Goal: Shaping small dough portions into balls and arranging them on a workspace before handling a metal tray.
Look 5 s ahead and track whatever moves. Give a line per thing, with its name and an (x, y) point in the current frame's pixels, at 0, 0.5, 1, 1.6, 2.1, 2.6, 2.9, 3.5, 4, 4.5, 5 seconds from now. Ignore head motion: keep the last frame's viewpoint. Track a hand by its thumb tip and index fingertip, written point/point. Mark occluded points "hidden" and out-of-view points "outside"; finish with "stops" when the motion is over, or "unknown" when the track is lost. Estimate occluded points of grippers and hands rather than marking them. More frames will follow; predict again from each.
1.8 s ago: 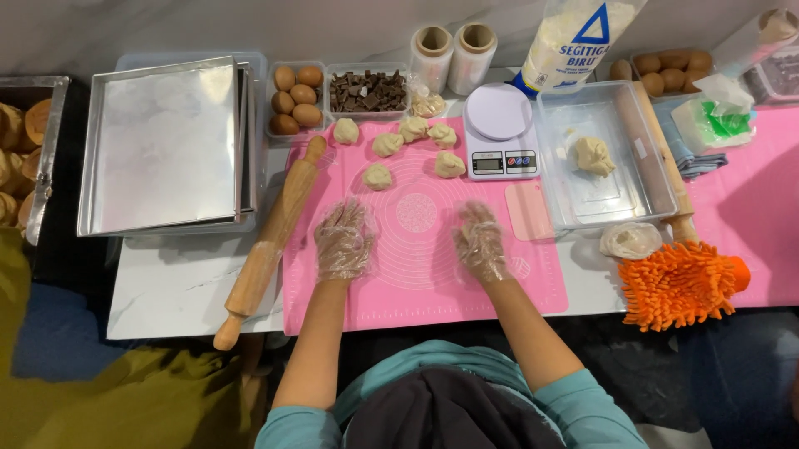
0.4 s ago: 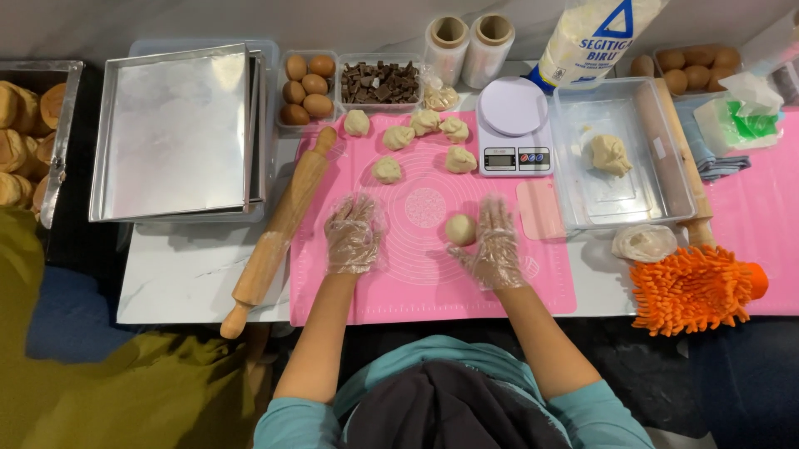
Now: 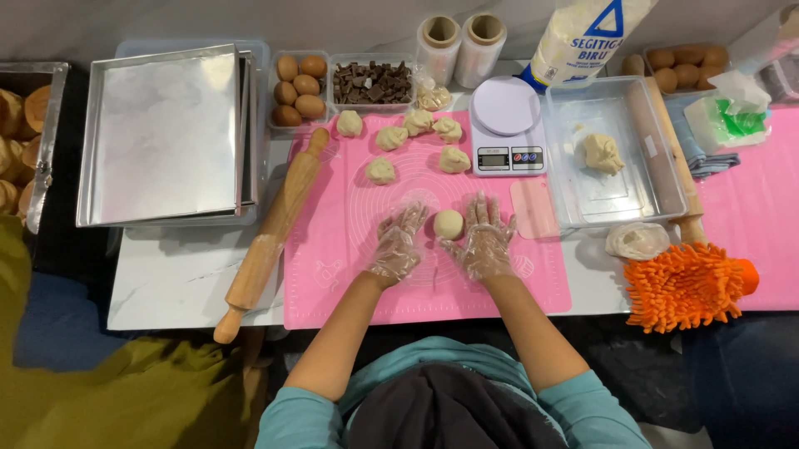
left hand: (421, 253)/(425, 210) (428, 255)/(424, 206) (420, 252)/(418, 204) (420, 249)/(427, 206) (433, 252)/(426, 213) (438, 238)/(429, 213) (432, 244)/(431, 212) (431, 239)/(428, 205) (434, 251)/(421, 204) (434, 266)/(426, 208) (419, 251)/(417, 207)
right hand: (439, 245)/(467, 201) (434, 260)/(458, 216) (434, 249)/(460, 209) (426, 249)/(443, 213) (427, 254)/(442, 217) (423, 257)/(446, 222) (423, 256)/(441, 220) (431, 247)/(456, 204) (425, 253)/(439, 209) (426, 263)/(427, 230) (441, 241)/(454, 208)

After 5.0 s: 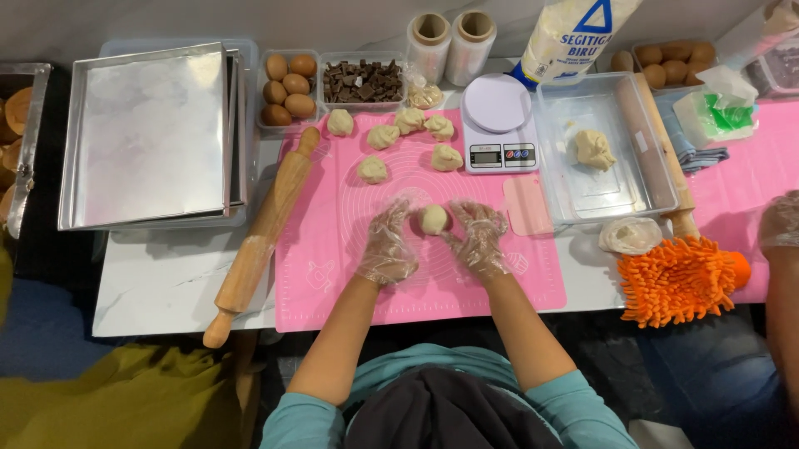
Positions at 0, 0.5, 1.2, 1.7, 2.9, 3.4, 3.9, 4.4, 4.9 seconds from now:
right hand: (434, 241)/(448, 208) (423, 246)/(451, 206) (418, 235)/(451, 195) (426, 254)/(453, 207) (428, 245)/(454, 204) (416, 255)/(424, 213) (425, 252)/(449, 210) (427, 244)/(444, 203) (429, 246)/(450, 211)

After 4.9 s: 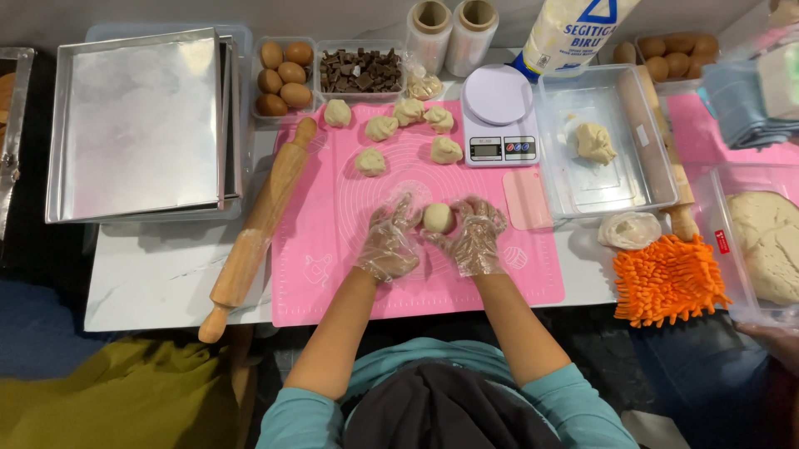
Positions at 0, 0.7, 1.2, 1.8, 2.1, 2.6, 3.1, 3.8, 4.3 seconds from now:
smooth round dough ball: (437, 218) (437, 215) (437, 216) (443, 232) (445, 238) (449, 248) (450, 250) (452, 252) hidden
left hand: (418, 244)/(421, 203) (422, 247)/(423, 205) (419, 238)/(416, 198) (396, 223)/(389, 196) (384, 225)/(369, 192) (380, 224)/(365, 192) (376, 219)/(363, 189) (377, 222)/(365, 191) (368, 218)/(365, 190)
right hand: (429, 240)/(450, 205) (430, 236)/(446, 201) (426, 234)/(448, 201) (413, 253)/(404, 233) (428, 261)/(419, 242) (437, 256)/(434, 240) (460, 216)/(456, 206) (440, 253)/(443, 234) (478, 218)/(467, 214)

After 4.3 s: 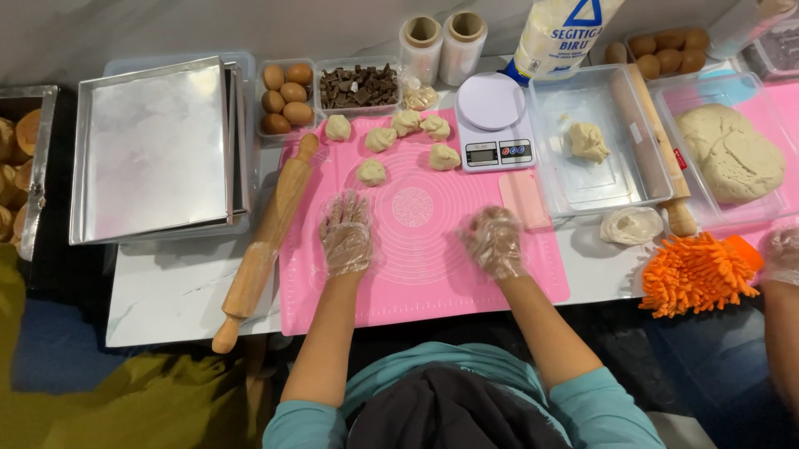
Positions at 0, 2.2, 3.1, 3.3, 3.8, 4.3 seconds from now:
square metal baking tray: (151, 151) (264, 169) (353, 260) (359, 262) (373, 261) (375, 260)
left hand: (368, 228)/(364, 201) (208, 255)/(186, 245) (281, 265)/(269, 243) (285, 263)/(274, 243) (299, 259)/(296, 237) (308, 253)/(293, 236)
right hand: (476, 221)/(465, 218) (469, 228)/(481, 217) (466, 245)/(474, 220) (466, 245)/(471, 214) (629, 215)/(628, 217) (621, 230)/(632, 231)

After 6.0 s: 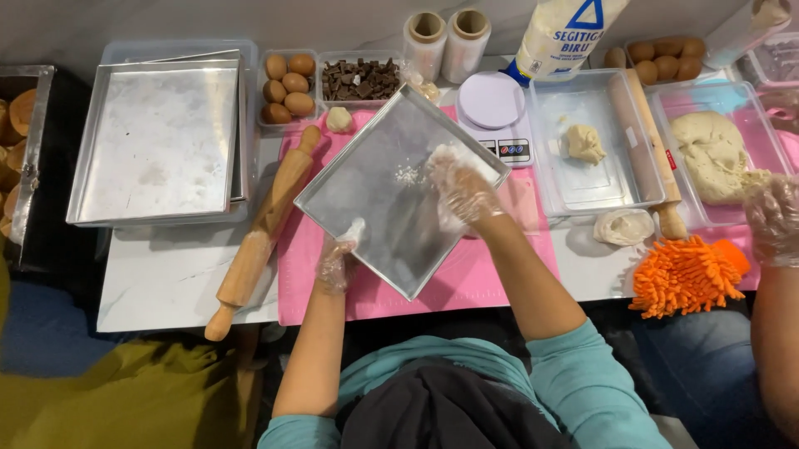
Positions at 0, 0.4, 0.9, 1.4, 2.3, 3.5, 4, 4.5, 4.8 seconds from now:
square metal baking tray: (402, 191) (405, 186) (416, 210) (430, 211) (396, 179) (383, 181) (388, 183) (380, 180) (385, 185)
left hand: (339, 232)/(354, 213) (369, 252)/(376, 230) (359, 265)/(376, 262) (374, 269)/(386, 270) (365, 246)/(363, 243) (332, 231)/(337, 232) (331, 222)/(346, 213) (344, 246)/(345, 227) (341, 248)/(351, 237)
right hand: (459, 174)/(449, 156) (407, 215)/(426, 167) (403, 226)/(396, 175) (387, 206)/(379, 170) (420, 226)/(411, 198) (612, 219)/(618, 228) (508, 171)/(511, 165) (378, 235)/(383, 189) (394, 237)/(407, 189)

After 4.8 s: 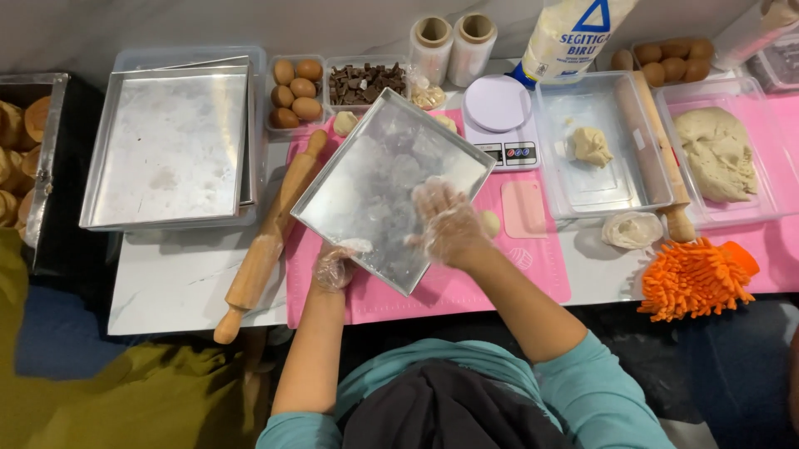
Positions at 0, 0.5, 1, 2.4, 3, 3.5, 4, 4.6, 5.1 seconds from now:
square metal baking tray: (393, 190) (403, 200) (414, 210) (393, 192) (401, 199) (407, 200) (389, 191) stops
left hand: (350, 253)/(360, 242) (360, 259)/(359, 262) (356, 259)/(351, 262) (326, 255)/(349, 255) (341, 236)/(356, 237) (352, 240)/(360, 232) (345, 240)/(350, 235) (344, 240)/(346, 229) (342, 248)/(345, 240)
right hand: (404, 242)/(417, 194) (382, 240)/(380, 191) (395, 178)/(418, 138) (408, 257)/(410, 226) (367, 272)/(347, 241) (373, 187)/(374, 150) (453, 206)/(442, 200) (465, 230)/(482, 212) (469, 249)/(479, 228)

